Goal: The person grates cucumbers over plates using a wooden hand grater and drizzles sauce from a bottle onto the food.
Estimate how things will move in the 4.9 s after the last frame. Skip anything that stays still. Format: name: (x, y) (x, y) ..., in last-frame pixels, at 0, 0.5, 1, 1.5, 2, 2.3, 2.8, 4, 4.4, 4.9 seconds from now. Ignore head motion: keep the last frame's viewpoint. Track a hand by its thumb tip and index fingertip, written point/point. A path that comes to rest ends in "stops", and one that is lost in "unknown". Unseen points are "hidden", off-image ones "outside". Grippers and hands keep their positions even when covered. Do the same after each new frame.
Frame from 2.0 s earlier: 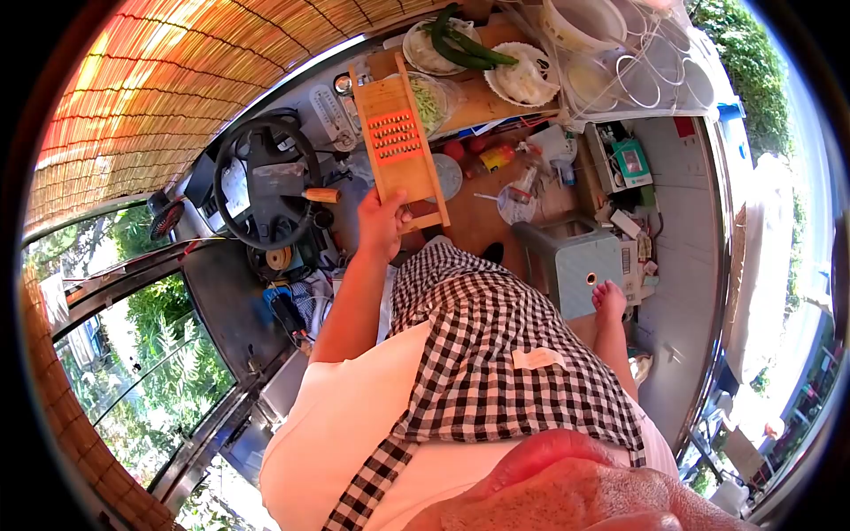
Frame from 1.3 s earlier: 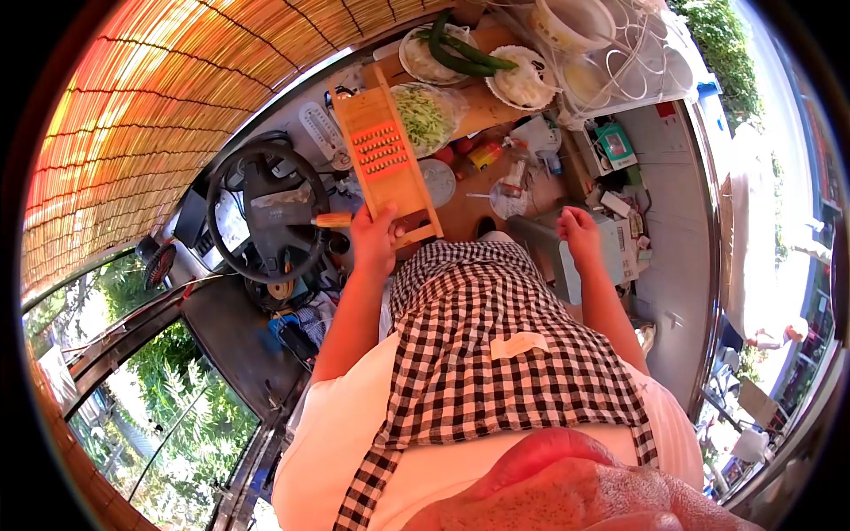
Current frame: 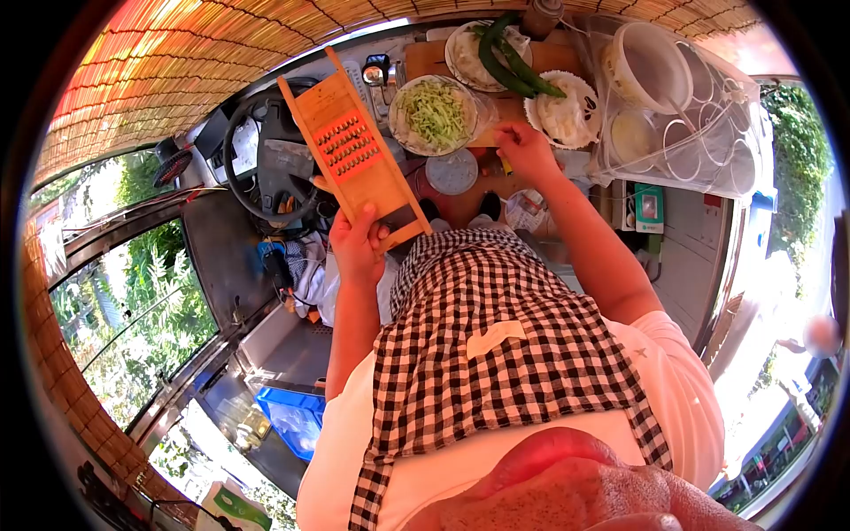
wooden hand grater: (351, 150) (352, 145) (359, 152) (368, 153) (397, 148) (405, 140) (392, 146) (424, 145) (423, 146) (414, 134)
curved green cucumber: (493, 68) (484, 50) (490, 39) (524, 72) (419, 185) (416, 192) (405, 160) (417, 108) (410, 111) (408, 159)
left hand: (368, 205)/(366, 199) (363, 201)/(364, 195) (368, 209)/(368, 203) (373, 207)/(376, 200) (398, 200)/(401, 196) (406, 194)/(409, 190) (396, 193)/(399, 188) (420, 196)/(421, 194) (418, 194)/(420, 192) (414, 192)/(416, 190)
right hand: (498, 135)/(498, 132) (496, 62)/(509, 50) (481, 56)/(507, 35) (540, 53)/(519, 45) (425, 206)/(423, 170) (426, 215)/(415, 174) (419, 184)/(406, 148) (429, 146)/(418, 109) (425, 143)/(415, 107) (418, 181)/(409, 148)

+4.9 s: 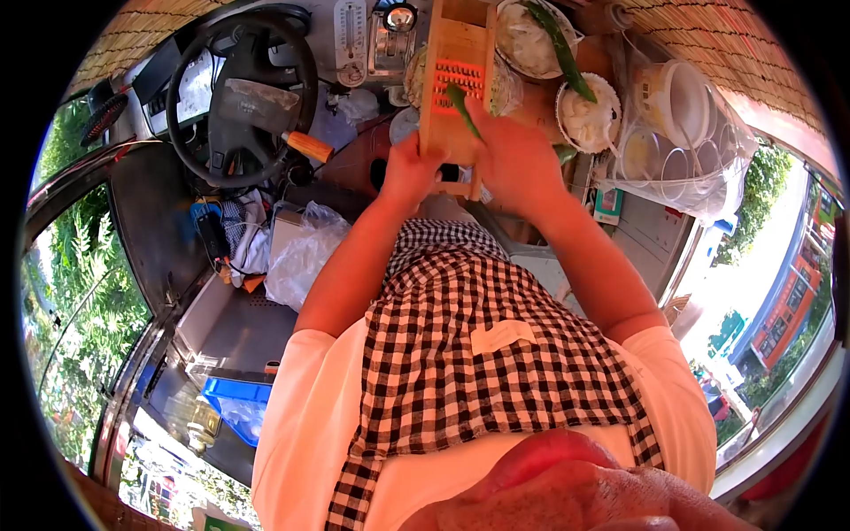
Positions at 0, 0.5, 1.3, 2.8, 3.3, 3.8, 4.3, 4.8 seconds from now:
wooden hand grater: (457, 88) (467, 97) (474, 101) (346, 82) (408, 102) (362, 105) (369, 97) (448, 99)
curved green cucumber: (466, 115) (467, 94) (492, 59) (567, 119) (524, 114) (471, 96) (479, 100) (520, 119)
left hand: (446, 153)/(444, 150) (451, 155)/(450, 151) (458, 156)/(458, 152) (356, 154)/(353, 147) (408, 166)/(405, 160) (373, 175)/(369, 165) (378, 168)/(373, 159) (435, 160)/(434, 153)
right hand: (480, 144)/(472, 103) (477, 125)/(476, 86) (494, 100)/(496, 63) (564, 92)/(562, 75) (524, 126)/(528, 101) (471, 117)/(482, 87) (480, 124)/(491, 90) (519, 144)/(530, 109)

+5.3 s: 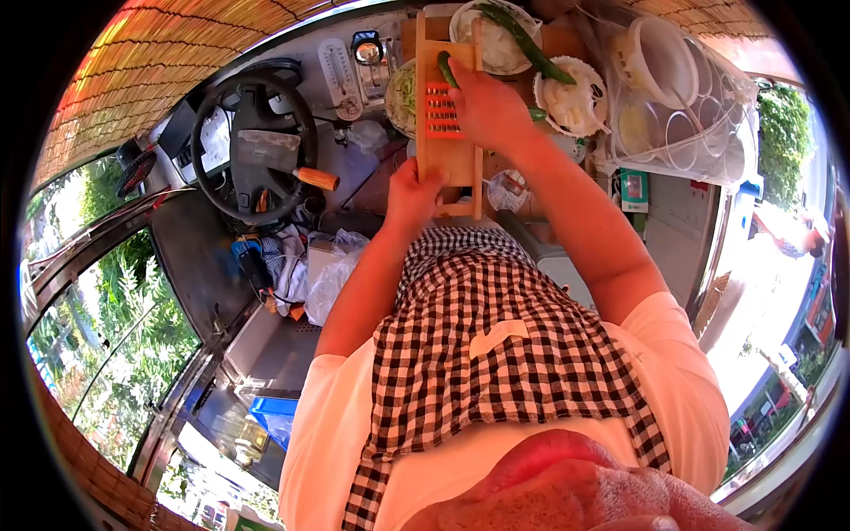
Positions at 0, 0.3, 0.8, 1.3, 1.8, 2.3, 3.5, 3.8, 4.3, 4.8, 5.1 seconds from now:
wooden hand grater: (448, 113) (439, 104) (447, 108) (428, 103) (352, 107) (332, 125) (444, 116) (418, 115) (253, 184) stops
curved green cucumber: (449, 72) (442, 93) (449, 71) (474, 67) (581, 119) (591, 111) (582, 132) (589, 136) (563, 136) (546, 139) (533, 139)
left hand: (443, 172)/(442, 166) (440, 163)/(439, 162) (441, 165)/(441, 164) (426, 164)/(425, 156) (365, 168)/(362, 161) (351, 185)/(350, 180) (437, 165)/(441, 164) (412, 175)/(419, 171) (269, 216)/(278, 215) (275, 214)/(280, 215) (275, 211)/(270, 217)
right hand: (456, 99)/(456, 66) (454, 114)/(450, 83) (456, 99)/(455, 69) (475, 86)/(483, 55) (571, 92)/(578, 79) (582, 82)/(595, 71) (580, 108)/(587, 93) (585, 116)/(594, 102) (557, 106)/(558, 89) (537, 113)/(545, 95) (527, 117)/(536, 99)

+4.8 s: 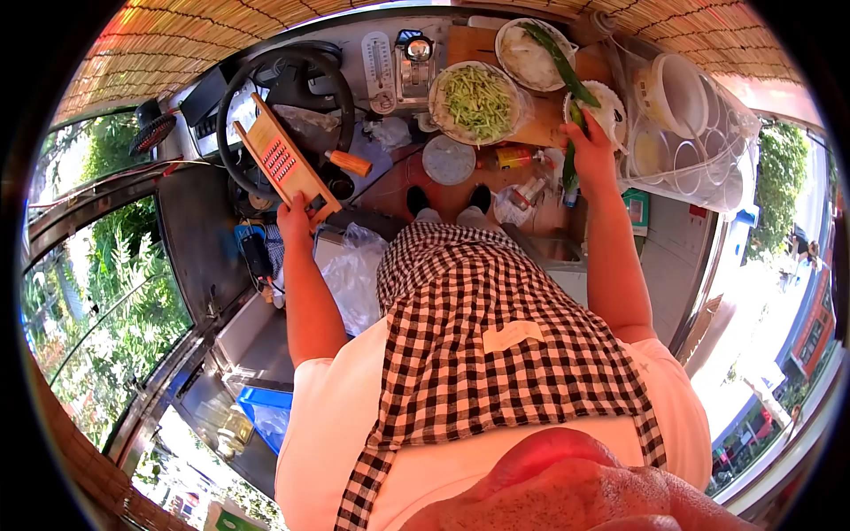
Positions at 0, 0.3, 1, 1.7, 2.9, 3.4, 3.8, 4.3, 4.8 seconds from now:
curved green cucumber: (572, 149) (561, 148) (461, 141) (404, 135) (426, 108) (422, 114) (430, 106) (421, 110) (421, 108)
left hand: (298, 192)/(301, 196) (297, 190)/(289, 197) (345, 173)/(334, 161) (418, 175)/(407, 157) (455, 135)/(442, 131) (451, 130)/(438, 128) (457, 123)/(443, 123) (449, 123)/(433, 124) (452, 123)/(434, 122)
right hand: (568, 124)/(575, 110) (559, 127)/(566, 113) (450, 114)/(456, 95) (401, 145)/(408, 120) (579, 84)/(595, 72) (554, 109)/(557, 96) (552, 110)/(554, 99) (533, 111)/(537, 103) (533, 107)/(538, 99)

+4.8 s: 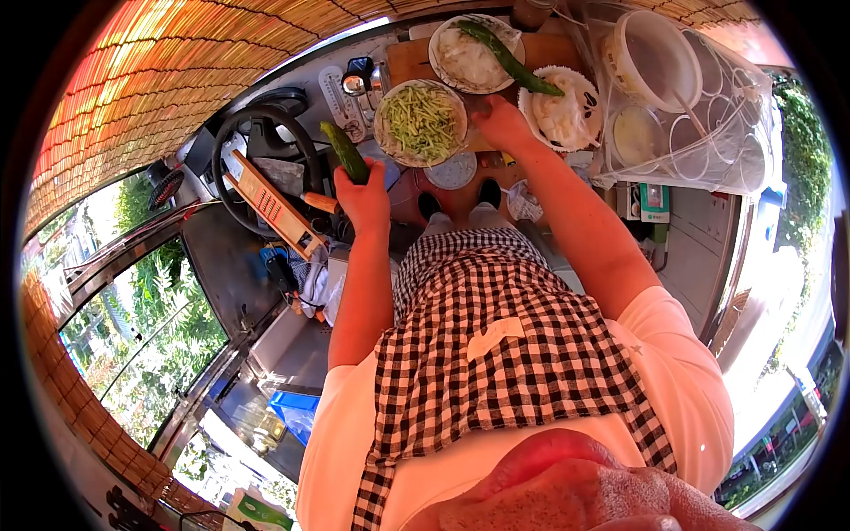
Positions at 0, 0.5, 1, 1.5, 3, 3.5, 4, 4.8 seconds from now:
curved green cucumber: (347, 154) (367, 141) (442, 125) (435, 122) (490, 105) (564, 99) (534, 127) (534, 127)
long green cucumber: (507, 60) (507, 60) (507, 60) (507, 60) (560, 63) (579, 96) (577, 62) (579, 79)
left hand: (378, 160)/(364, 162) (392, 157)/(376, 157) (457, 157)/(434, 144) (452, 151)/(428, 138) (504, 136)/(482, 123) (557, 135)/(552, 106) (488, 71)/(483, 53) (471, 53)/(464, 49)
right hand: (476, 114)/(487, 101) (514, 73)/(521, 56) (471, 137)/(466, 129) (527, 122)/(522, 118) (558, 95)/(576, 80) (571, 125)/(591, 111) (551, 76)/(557, 59) (513, 55)/(513, 56)

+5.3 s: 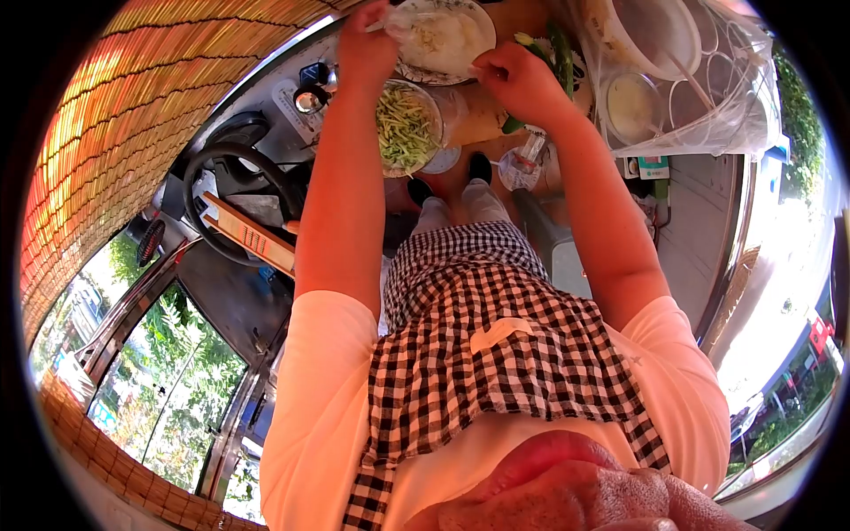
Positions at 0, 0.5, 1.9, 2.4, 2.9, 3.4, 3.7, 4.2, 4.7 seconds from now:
large patterned plate of white noodles: (441, 38) (441, 38) (441, 38) (436, 36) (436, 27) (437, 42) (447, 42) (426, 55) (424, 54)
left hand: (395, 22)/(386, 6) (369, 2)/(366, 1) (377, 52)/(379, 40) (398, 66)/(386, 34) (393, 48)/(381, 17) (384, 72)/(363, 28) (391, 110)/(367, 58) (362, 64)/(364, 49) (331, 64)/(363, 48)
right hand: (483, 73)/(481, 65) (470, 73)/(493, 77) (480, 55)/(486, 43) (498, 44)/(507, 24) (492, 26)/(497, 24) (498, 38)/(500, 40) (515, 37)/(518, 43) (502, 48)/(503, 50) (503, 68)/(496, 59)

